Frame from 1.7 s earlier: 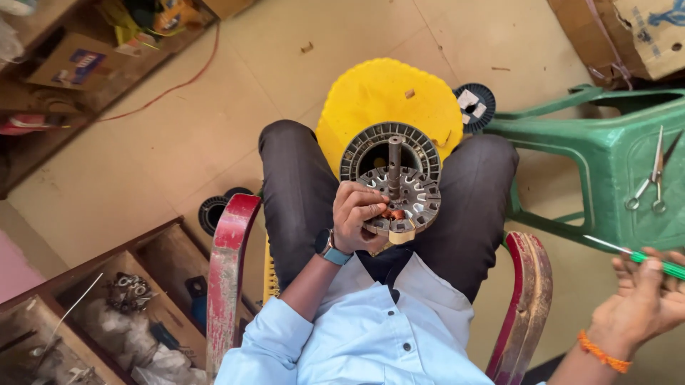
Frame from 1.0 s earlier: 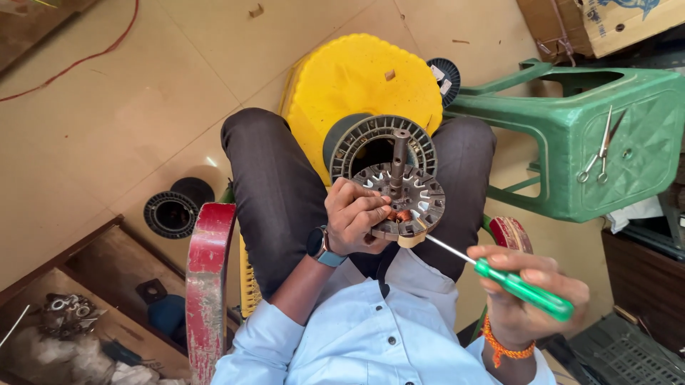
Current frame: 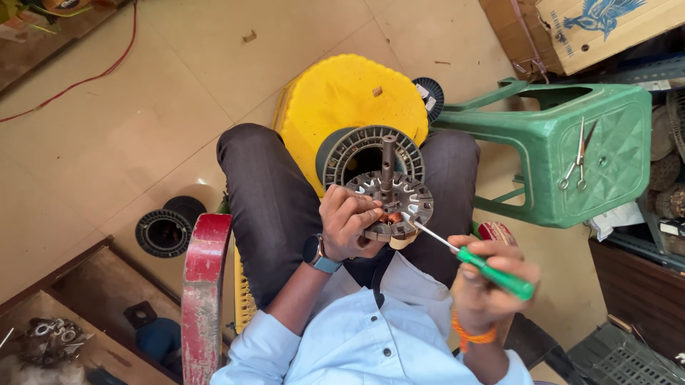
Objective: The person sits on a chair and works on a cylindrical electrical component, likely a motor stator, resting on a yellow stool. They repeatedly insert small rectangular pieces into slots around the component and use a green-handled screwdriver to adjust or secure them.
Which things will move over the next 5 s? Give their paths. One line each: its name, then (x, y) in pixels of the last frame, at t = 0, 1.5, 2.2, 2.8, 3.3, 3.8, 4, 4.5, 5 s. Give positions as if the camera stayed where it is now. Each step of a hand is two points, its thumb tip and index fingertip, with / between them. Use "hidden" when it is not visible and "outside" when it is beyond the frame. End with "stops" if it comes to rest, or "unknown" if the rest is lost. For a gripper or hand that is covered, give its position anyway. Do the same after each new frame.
metal motor stator with shaft: (390, 205) (393, 194) (396, 190) (398, 189) (396, 188) (399, 181) (401, 177) (398, 183) (395, 185)
green-handled screwdriver: (477, 262) (444, 222) (439, 216) (463, 217) (453, 217) (427, 216) (450, 210) (463, 197) (467, 219)
left hand: (390, 222)/(376, 213) (396, 211)/(383, 200) (398, 209)/(387, 196) (399, 207)/(388, 194) (395, 201)/(384, 190) (403, 197)/(390, 184) (405, 196)/(392, 182) (396, 197)/(386, 186) (391, 199)/(384, 187)
right hand: (463, 264)/(493, 256) (425, 224)/(435, 209) (424, 218)/(431, 204) (441, 218)/(448, 203) (429, 217)/(436, 203) (414, 215)/(416, 199) (427, 208)/(434, 192) (443, 201)/(452, 184) (450, 221)/(458, 203)

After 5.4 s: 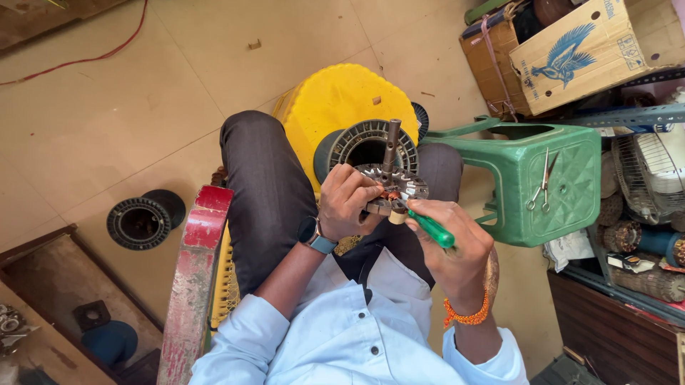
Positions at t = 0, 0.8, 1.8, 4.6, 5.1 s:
metal motor stator with shaft: (387, 189) (388, 189) (368, 164) (367, 149) (367, 149)
green-handled screwdriver: (426, 224) (504, 208) (558, 215) hidden hidden
left hand: (382, 204)/(376, 190) (389, 205)/(379, 191) (354, 185)/(343, 147) (250, 131)/(256, 134) (252, 132)/(256, 135)
right hand: (407, 217)/(419, 203) (502, 206)/(497, 197) (560, 204)/(555, 202) unknown

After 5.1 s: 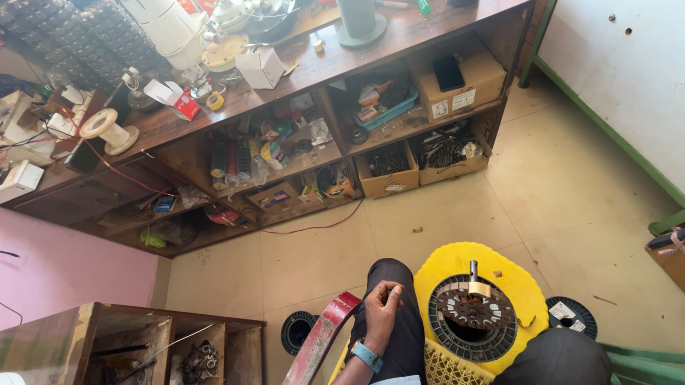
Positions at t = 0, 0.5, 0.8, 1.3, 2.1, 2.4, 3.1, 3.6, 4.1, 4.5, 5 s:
metal motor stator with shaft: (474, 305) (474, 305) (474, 305) (474, 305) (474, 305) (484, 307) (489, 307) (493, 309) (498, 307) (500, 312) (494, 311)
left hand: (400, 283)/(403, 287) (400, 286)/(403, 289) (400, 286)/(403, 289) (389, 299)/(394, 301) (408, 305)/(410, 301) (479, 322)/(458, 276) (487, 318)/(481, 287) (490, 313)/(481, 289) (492, 312)/(484, 286) (494, 315)/(487, 289) (468, 280)/(471, 256)

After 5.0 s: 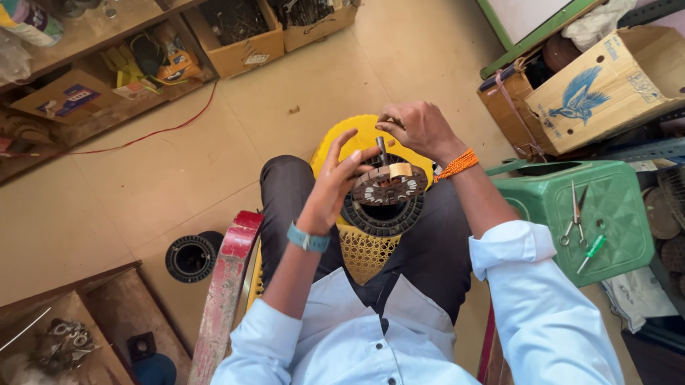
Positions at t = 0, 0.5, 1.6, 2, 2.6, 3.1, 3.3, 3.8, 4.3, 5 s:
left hand: (364, 158)/(359, 131) (383, 158)/(391, 144) (391, 177)/(376, 163) (368, 152)/(367, 125) (378, 149)/(390, 140) (387, 168)/(403, 156) (392, 198)/(397, 162) (389, 178)/(379, 158) (391, 175)/(375, 163) (403, 184)/(402, 155)
right hand: (378, 127)/(385, 121) (401, 181)/(410, 180) (413, 138)/(418, 136) (389, 132)/(396, 127) (393, 192)/(401, 193) (400, 209)/(405, 215) (400, 214)/(405, 218) (451, 172)/(450, 176) (408, 103)/(414, 104) (409, 131)/(413, 129)

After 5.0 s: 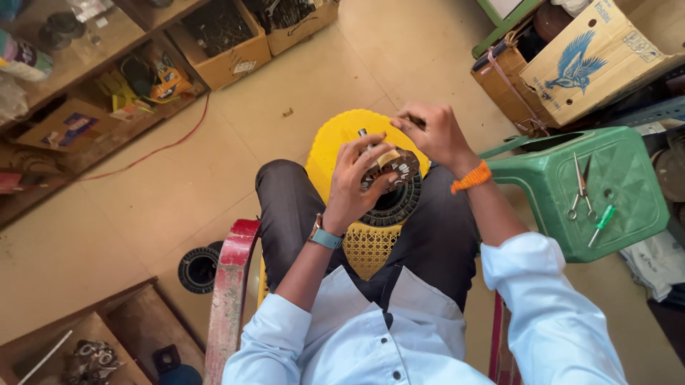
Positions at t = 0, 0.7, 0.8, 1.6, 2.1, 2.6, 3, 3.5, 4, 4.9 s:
metal motor stator with shaft: (387, 169) (384, 171) (384, 169) (376, 174) (369, 175) (381, 169) (389, 170) (391, 176) (387, 178) (386, 171)
left hand: (395, 176)/(389, 147) (379, 171)/(381, 148) (383, 171)/(382, 146) (386, 172)/(379, 158) (375, 182)/(358, 145) (382, 173)/(368, 160) (390, 177)/(373, 165) (391, 182)/(373, 173) (359, 145)/(359, 124) (388, 179)/(383, 143)
right hand: (396, 122)/(401, 119) (444, 203)/(437, 184) (424, 195)/(418, 173) (384, 201)/(386, 196) (385, 209)/(382, 202) (418, 141)/(421, 139) (390, 124)/(395, 119) (378, 120)/(384, 113) (367, 116)/(372, 108) (388, 194)/(393, 199)

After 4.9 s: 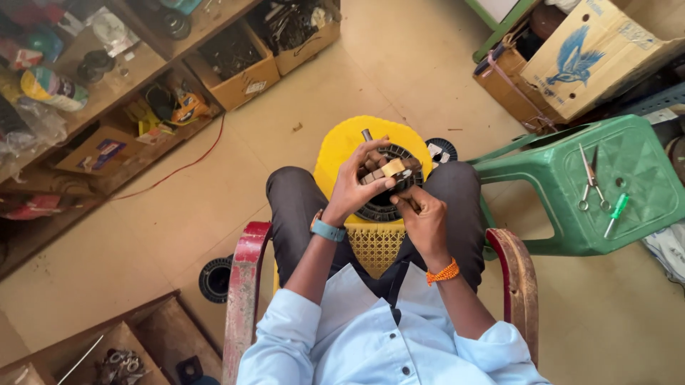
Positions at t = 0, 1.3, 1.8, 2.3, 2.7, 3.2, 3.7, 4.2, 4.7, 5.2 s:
left hand: (391, 181)/(384, 147) (386, 172)/(373, 151) (391, 171)/(375, 154) (395, 173)/(379, 157) (395, 173)/(378, 159) (400, 176)/(382, 162) (384, 158)/(381, 150) (384, 168)/(376, 144) (393, 168)/(377, 157) (382, 167)/(369, 140)
right hand: (393, 196)/(399, 201) (432, 181)/(429, 176) (405, 127)/(404, 121) (454, 158)/(452, 156) (417, 124)/(419, 121) (376, 134)/(380, 128) (386, 149)/(393, 143) (402, 198)/(406, 204) (418, 134)/(417, 130) (385, 139)/(386, 133)

